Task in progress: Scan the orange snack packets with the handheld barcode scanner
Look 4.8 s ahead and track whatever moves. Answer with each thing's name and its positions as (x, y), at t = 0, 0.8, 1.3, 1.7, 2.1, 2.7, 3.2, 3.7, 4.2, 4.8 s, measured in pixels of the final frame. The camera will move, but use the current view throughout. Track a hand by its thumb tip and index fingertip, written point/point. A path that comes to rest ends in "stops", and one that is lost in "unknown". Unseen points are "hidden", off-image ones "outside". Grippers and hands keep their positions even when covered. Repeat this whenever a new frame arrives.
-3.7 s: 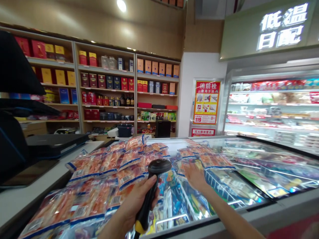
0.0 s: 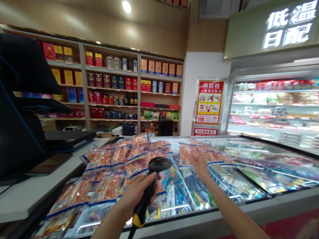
black and yellow barcode scanner: (151, 187) (151, 184) (159, 177) (167, 180) (153, 177) (142, 174) (147, 184) (157, 187) (161, 185) (150, 182)
orange snack packet: (188, 155) (199, 152) (230, 156) (237, 171) stops
orange snack packet: hidden hidden hidden hidden hidden (166, 148) (175, 160) (187, 153) (204, 157) (219, 166)
left hand: (156, 173)/(160, 181) (159, 169)/(160, 178) (165, 165)/(165, 173) (173, 168)/(173, 176) (158, 165)/(160, 174) (146, 163)/(148, 170) (152, 168)/(156, 175) (163, 173)/(164, 181) (168, 171)/(169, 180) (157, 168)/(159, 175)
right hand: (192, 159)/(196, 149) (202, 153)/(207, 147) (238, 156)/(242, 153) (244, 170)/(246, 168) (210, 151)/(211, 148) (170, 146)/(169, 145) (177, 159)/(181, 164) (188, 153)/(190, 155) (209, 156)/(209, 161) (219, 160)/(222, 158)

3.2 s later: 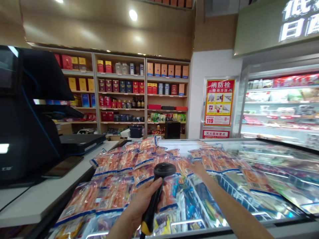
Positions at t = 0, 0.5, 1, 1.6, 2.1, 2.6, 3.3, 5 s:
black and yellow barcode scanner: (156, 194) (166, 199) (172, 197) (159, 192) (147, 197) (160, 200) (162, 204) (155, 192)
orange snack packet: (185, 165) (198, 159) (218, 163) (237, 175) (239, 177) stops
orange snack packet: hidden hidden hidden hidden (174, 165) (193, 157) (206, 162) (218, 173)
left hand: (161, 176)/(165, 184) (174, 182)/(174, 192) (179, 181)/(180, 191) (166, 177)/(168, 184) (153, 180)/(156, 188) (167, 183)/(171, 191) (168, 188)/(173, 196) (160, 175)/(164, 184)
right hand: (187, 164)/(191, 169) (199, 158)/(201, 160) (224, 163)/(224, 168) (236, 168)/(239, 165) (175, 163)/(177, 169) (199, 159)/(199, 160) (215, 165)/(214, 166) (193, 161)/(192, 162)

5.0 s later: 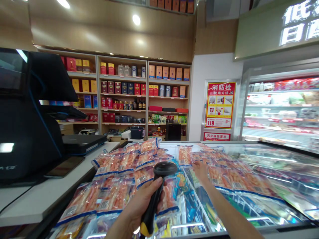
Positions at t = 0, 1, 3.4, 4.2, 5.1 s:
black and yellow barcode scanner: (156, 193) (176, 177) (157, 195) (162, 182) (151, 188)
orange snack packet: (185, 155) (236, 155) (238, 159) stops
orange snack packet: (167, 196) hidden (182, 167) (219, 158) (221, 160)
left hand: (161, 177)/(165, 186) (180, 164)/(181, 171) (163, 179)/(164, 189) (167, 169)/(167, 179) (156, 173)/(160, 180)
right hand: (194, 163)/(193, 164) (245, 159)/(243, 159) (188, 174)/(188, 168) (226, 156)/(224, 154) (181, 159)/(179, 162)

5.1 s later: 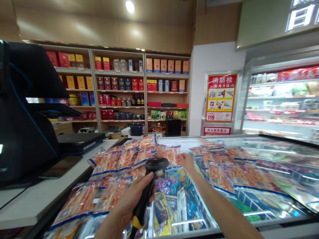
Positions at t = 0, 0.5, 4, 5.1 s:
black and yellow barcode scanner: (148, 189) (170, 185) (128, 202) (140, 200)
orange snack packet: (172, 157) (198, 149) hidden hidden
orange snack packet: hidden hidden (179, 179) (180, 164)
left hand: (153, 173)/(157, 179) (175, 169)/(176, 179) (135, 183)/(141, 190) (147, 181)/(153, 190)
right hand: (180, 155)/(178, 158) (205, 149)/(203, 153) (180, 169)/(174, 167) (186, 166)/(185, 160)

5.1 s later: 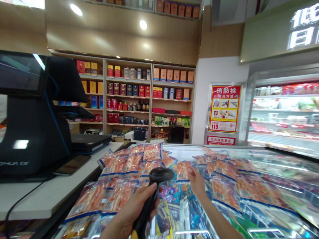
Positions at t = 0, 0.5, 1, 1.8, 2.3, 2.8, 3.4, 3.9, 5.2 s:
black and yellow barcode scanner: (151, 200) (157, 199) (121, 192) (129, 199) (129, 201) (135, 200) (167, 206) (172, 208) (113, 209)
orange snack packet: (184, 171) (187, 165) (195, 168) (197, 170) (197, 170) (197, 170) hidden hidden hidden
orange snack packet: (153, 152) (153, 152) (153, 152) (159, 160) (169, 168) (169, 160) (194, 164) (198, 166) (201, 182)
left hand: (157, 183)/(162, 193) (161, 182)/(164, 193) (127, 173)/(133, 181) (133, 180)/(139, 189) (134, 181)/(141, 188) (141, 182)/(147, 189) (172, 190)/(174, 202) (178, 192)/(180, 200) (120, 186)/(126, 193)
right hand: (191, 174)/(189, 167) (193, 168)/(192, 162) (191, 162)/(189, 159) (171, 160)/(170, 167) (171, 164)/(172, 169) (176, 162)/(175, 164) (199, 165)/(198, 167) (203, 167)/(203, 169) (154, 170)/(156, 181)

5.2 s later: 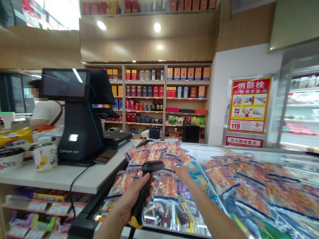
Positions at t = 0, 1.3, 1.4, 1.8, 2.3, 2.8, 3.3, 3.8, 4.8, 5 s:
black and yellow barcode scanner: (145, 190) (182, 187) (178, 186) (158, 182) (150, 186) (149, 189) (166, 193) (175, 188) (169, 188) (162, 185)
orange snack packet: (172, 165) (224, 157) (226, 159) (231, 164) hidden hidden hidden hidden hidden hidden
orange snack packet: (166, 187) (166, 187) (166, 187) (166, 187) (166, 187) (175, 183) (198, 164) (211, 163) (231, 174) hidden
left hand: (149, 173)/(154, 179) (188, 173)/(189, 182) (183, 172)/(184, 180) (163, 168)/(164, 176) (155, 171)/(158, 179) (155, 174)/(159, 179) (170, 179)/(176, 187) (181, 177)/(182, 187) (174, 174)/(177, 183) (167, 172)/(169, 181)
right hand: (173, 165)/(175, 175) (230, 159)/(232, 158) (234, 161)/(237, 156) (209, 174)/(207, 168) (207, 170)/(208, 164) (179, 175)/(179, 179) (202, 161)/(201, 163) (213, 160)/(212, 161) (235, 176)/(236, 170) (214, 167)/(215, 163)

